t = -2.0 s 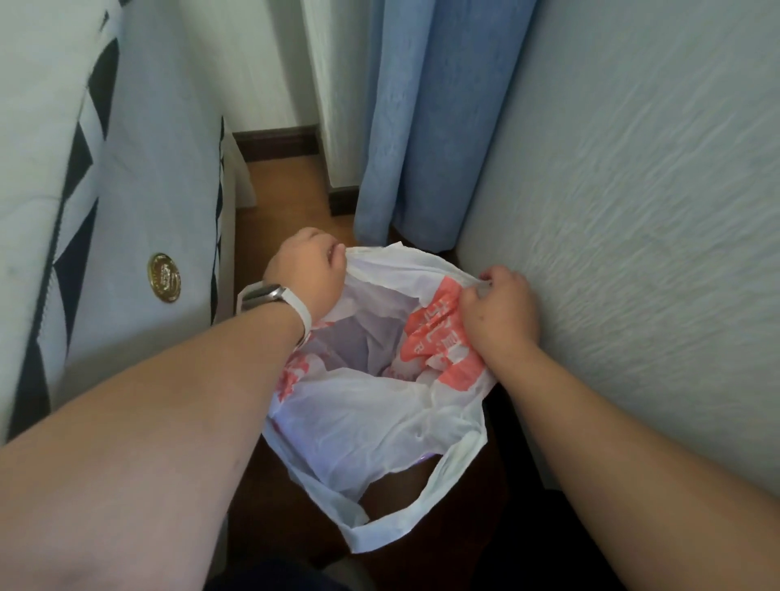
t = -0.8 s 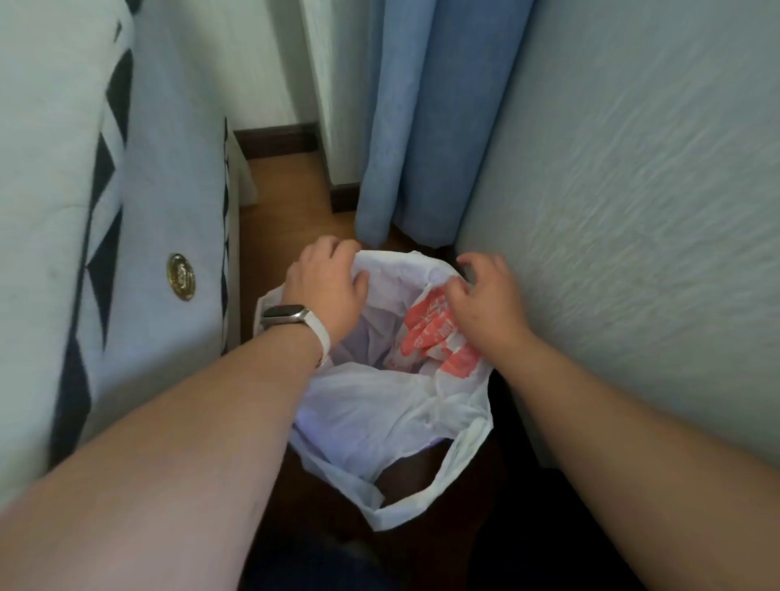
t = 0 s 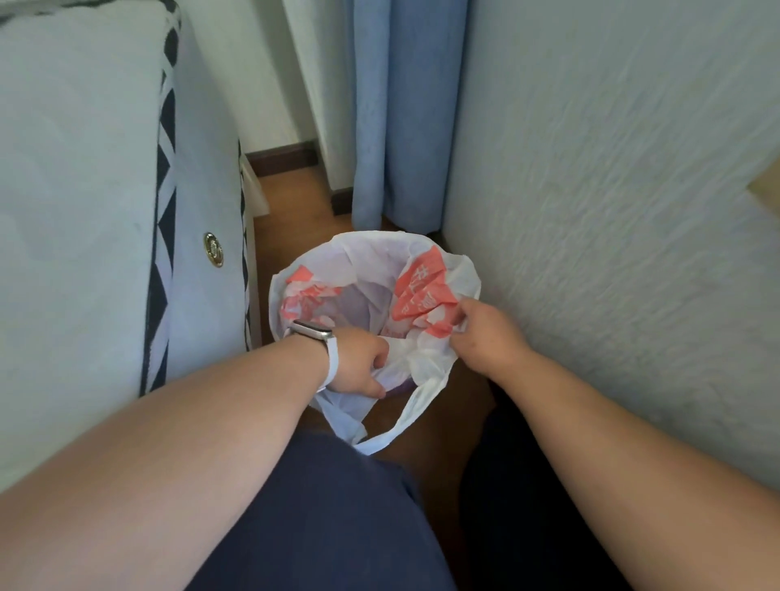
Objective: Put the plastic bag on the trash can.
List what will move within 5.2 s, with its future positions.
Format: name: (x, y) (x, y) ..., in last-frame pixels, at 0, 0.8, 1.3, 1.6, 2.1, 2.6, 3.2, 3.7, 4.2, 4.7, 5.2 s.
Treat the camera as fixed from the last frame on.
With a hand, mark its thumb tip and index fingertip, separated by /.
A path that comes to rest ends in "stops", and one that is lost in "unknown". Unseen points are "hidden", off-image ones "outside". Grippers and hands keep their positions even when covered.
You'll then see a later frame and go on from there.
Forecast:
white plastic bag with red print: (375, 311) (374, 266) (368, 259) (359, 260) (381, 255) (366, 254) (381, 242) (384, 234) (371, 234) (376, 236) (379, 235)
purple perforated trash can: (380, 341) (380, 341) (382, 316) (383, 300) (384, 275) (369, 271) (386, 309) (386, 313) (379, 302) (382, 315) (383, 304)
left hand: (388, 389)/(378, 371) (343, 323)/(363, 310) (427, 308)/(422, 290) (402, 315)/(403, 301) (352, 312)/(355, 318) (408, 325)/(394, 315) (349, 288)/(358, 283) (397, 295)/(393, 283) (352, 281)/(356, 282) (392, 289)/(389, 286) (372, 279)/(370, 265)
right hand: (455, 332)/(453, 324) (451, 309)/(448, 307) (429, 280)/(443, 263) (415, 287)/(426, 273) (430, 283)/(435, 279) (410, 291)/(422, 280) (419, 294)/(428, 296) (409, 292)/(419, 299) (413, 287)/(412, 275) (404, 287)/(410, 294) (419, 279)/(423, 276)

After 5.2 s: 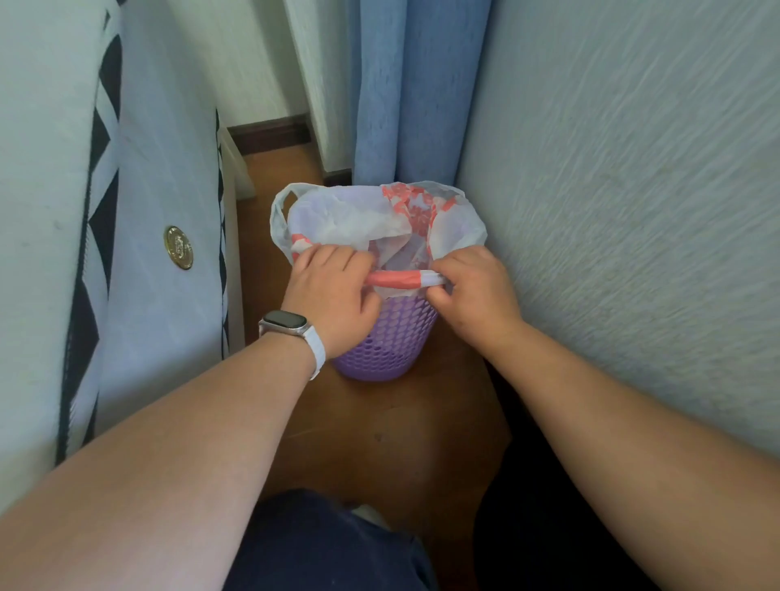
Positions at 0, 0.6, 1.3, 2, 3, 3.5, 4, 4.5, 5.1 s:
white plastic bag with red print: (384, 232) (379, 237) (383, 235) (368, 229) (390, 245) (390, 239) (383, 248) (344, 229) (396, 249)
purple perforated trash can: (390, 319) (380, 326) (387, 339) (384, 319) (385, 325) (381, 335) (374, 330) (384, 341) (377, 341)
left hand: (375, 285)/(373, 268) (356, 283)/(365, 276) (382, 286)/(390, 280) (399, 266)/(394, 258) (348, 283)/(366, 263) (395, 267)/(397, 264) (347, 270)/(362, 255) (414, 272)/(414, 252) (405, 260)/(393, 264)
right hand: (430, 285)/(433, 279) (430, 287)/(429, 279) (423, 286)/(426, 279) (425, 277)/(424, 253) (432, 273)/(429, 276) (421, 274)/(416, 271) (427, 273)/(422, 264) (417, 274)/(419, 265) (411, 278)/(408, 253)

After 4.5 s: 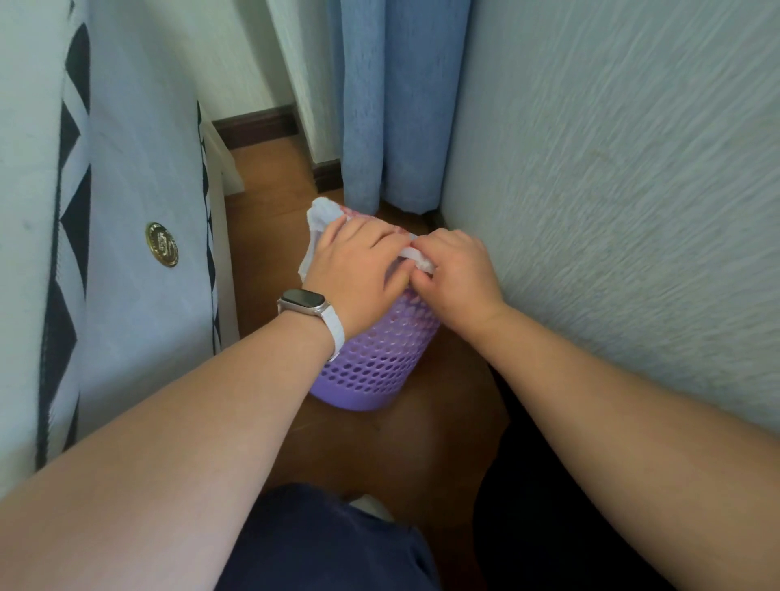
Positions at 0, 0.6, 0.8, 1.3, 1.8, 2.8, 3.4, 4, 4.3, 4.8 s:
white plastic bag with red print: (331, 219) (386, 238) (384, 241) (379, 233) (370, 229) (398, 257) (392, 243) (372, 229) (380, 249) (380, 221)
left hand: (405, 260)/(404, 240) (395, 248)/(383, 253) (382, 251)/(374, 247) (400, 261)/(391, 253) (393, 264)/(381, 261) (382, 266)/(376, 261) (383, 263)/(388, 250) (393, 265)/(391, 254) (363, 263)/(366, 253) (387, 262)/(388, 256)
right hand: (409, 262)/(411, 254) (403, 267)/(399, 242) (401, 265)/(400, 240) (402, 266)/(415, 275) (401, 269)/(408, 272) (403, 266)/(406, 250) (399, 264)/(397, 256) (394, 267)/(397, 262) (407, 269)/(402, 257) (405, 265)/(404, 262)

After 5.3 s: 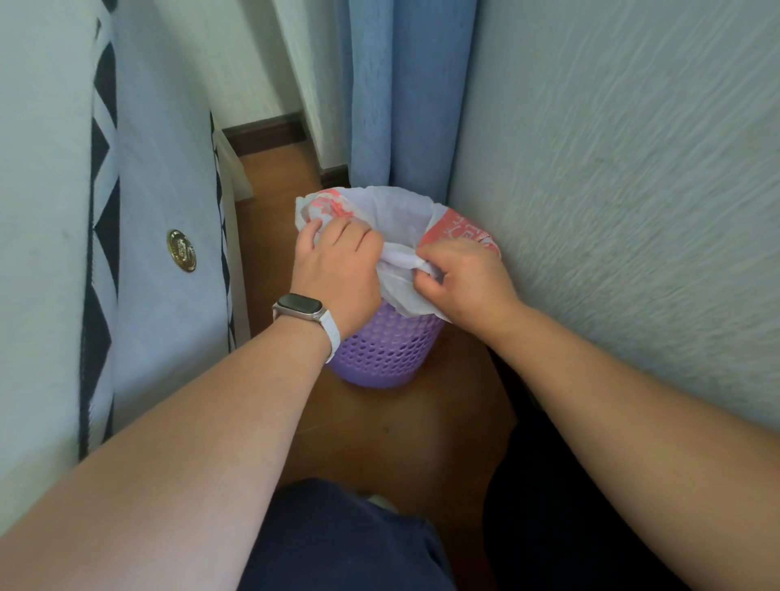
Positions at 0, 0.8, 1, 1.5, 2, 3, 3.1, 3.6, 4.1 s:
white plastic bag with red print: (396, 232) (396, 230) (396, 229) (386, 234) (396, 232) (387, 260) (385, 266) (388, 271) (369, 266)
purple perforated trash can: (388, 327) (391, 315) (390, 314) (382, 310) (395, 323) (394, 302) (388, 285) (389, 283) (371, 272)
left hand: (371, 259)/(377, 245) (389, 268)/(388, 250) (379, 269)/(384, 261) (363, 271)/(371, 249) (393, 273)/(385, 268) (374, 314)/(368, 302) (385, 329)/(375, 303) (329, 286)/(309, 253) (325, 288)/(299, 266)
right hand: (420, 270)/(426, 278) (414, 268)/(425, 273) (409, 274)/(417, 277) (432, 269)/(420, 261) (424, 274)/(417, 272) (450, 272)/(469, 247) (454, 274)/(470, 252) (453, 272)/(475, 239) (427, 256)/(445, 228)

